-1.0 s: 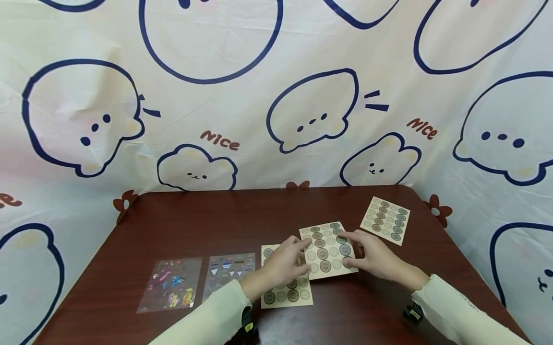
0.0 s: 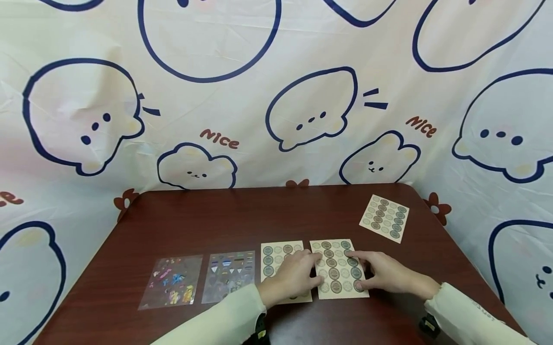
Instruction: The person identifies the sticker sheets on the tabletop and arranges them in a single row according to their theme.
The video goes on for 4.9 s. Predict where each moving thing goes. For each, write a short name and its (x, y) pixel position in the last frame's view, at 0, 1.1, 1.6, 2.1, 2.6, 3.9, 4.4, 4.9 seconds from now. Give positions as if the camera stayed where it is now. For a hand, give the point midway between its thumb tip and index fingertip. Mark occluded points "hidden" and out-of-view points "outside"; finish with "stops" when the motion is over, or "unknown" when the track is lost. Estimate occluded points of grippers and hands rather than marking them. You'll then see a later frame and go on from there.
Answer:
left hand: (317, 268) (314, 272) (314, 273) (314, 273) (315, 274) (314, 276) (315, 264) (319, 251)
right hand: (344, 268) (342, 270) (343, 269) (342, 269) (342, 271) (342, 271) (343, 267) (349, 253)

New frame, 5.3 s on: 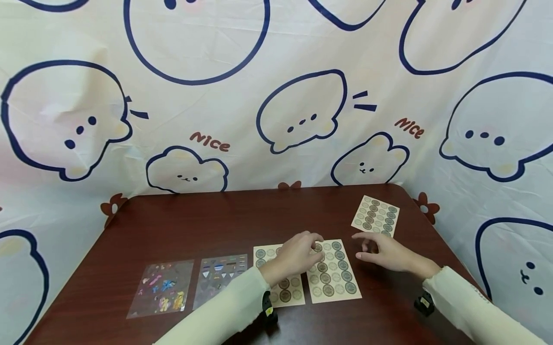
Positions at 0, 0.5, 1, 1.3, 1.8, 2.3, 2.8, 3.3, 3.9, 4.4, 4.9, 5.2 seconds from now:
cream sheet of round stickers: (376, 218) (376, 218) (376, 218) (376, 218) (375, 218) (367, 218) (353, 216) (334, 219) (320, 218) stops
left hand: (318, 247) (323, 238) (331, 234) (332, 229) (334, 228) (330, 228) (316, 223) (311, 214) (306, 216) (302, 220) stops
right hand: (349, 246) (356, 237) (365, 231) (371, 227) (381, 223) (375, 223) (360, 220) (340, 221) (325, 220) stops

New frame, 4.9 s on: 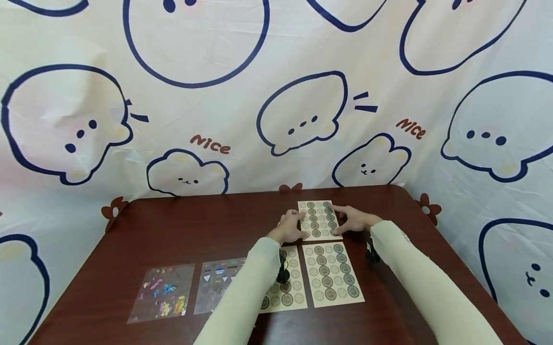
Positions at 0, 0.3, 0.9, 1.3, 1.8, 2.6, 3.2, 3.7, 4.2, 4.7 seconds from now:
cream sheet of round stickers: (319, 220) (319, 220) (319, 219) (318, 219) (319, 219) (320, 217) (321, 215) (324, 217) (328, 220) (332, 227)
right hand: (325, 219) (325, 221) (324, 220) (323, 220) (323, 217) (324, 212) (324, 210) (328, 212) (335, 216) (338, 222)

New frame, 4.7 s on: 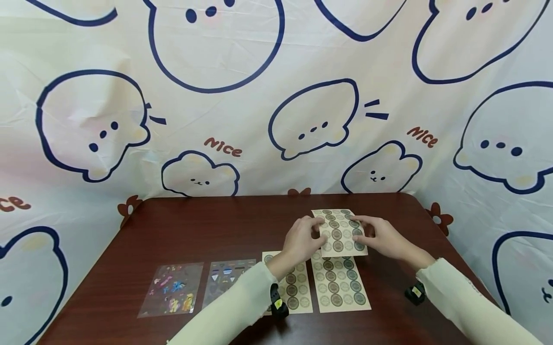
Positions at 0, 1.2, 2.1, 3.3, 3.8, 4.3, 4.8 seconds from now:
cream sheet of round stickers: (340, 232) (357, 246) (365, 252) (380, 260) (386, 263) (390, 268) (393, 271)
left hand: (320, 229) (336, 246) (344, 252) (358, 261) (364, 264) (368, 267) (374, 271)
right hand: (346, 227) (362, 239) (370, 246) (384, 252) (389, 256) (393, 262) (397, 267)

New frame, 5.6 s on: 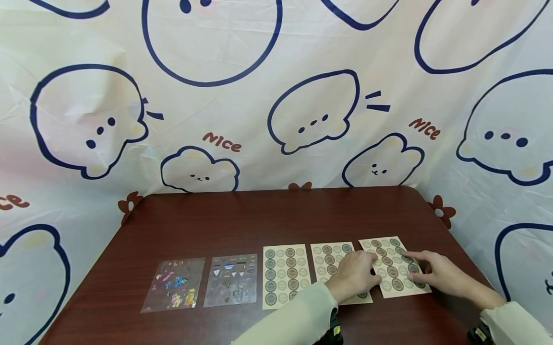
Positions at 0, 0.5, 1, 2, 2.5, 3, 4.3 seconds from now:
left hand: (374, 266) (368, 277) (371, 272) (371, 271) (370, 276) (366, 278) (373, 268)

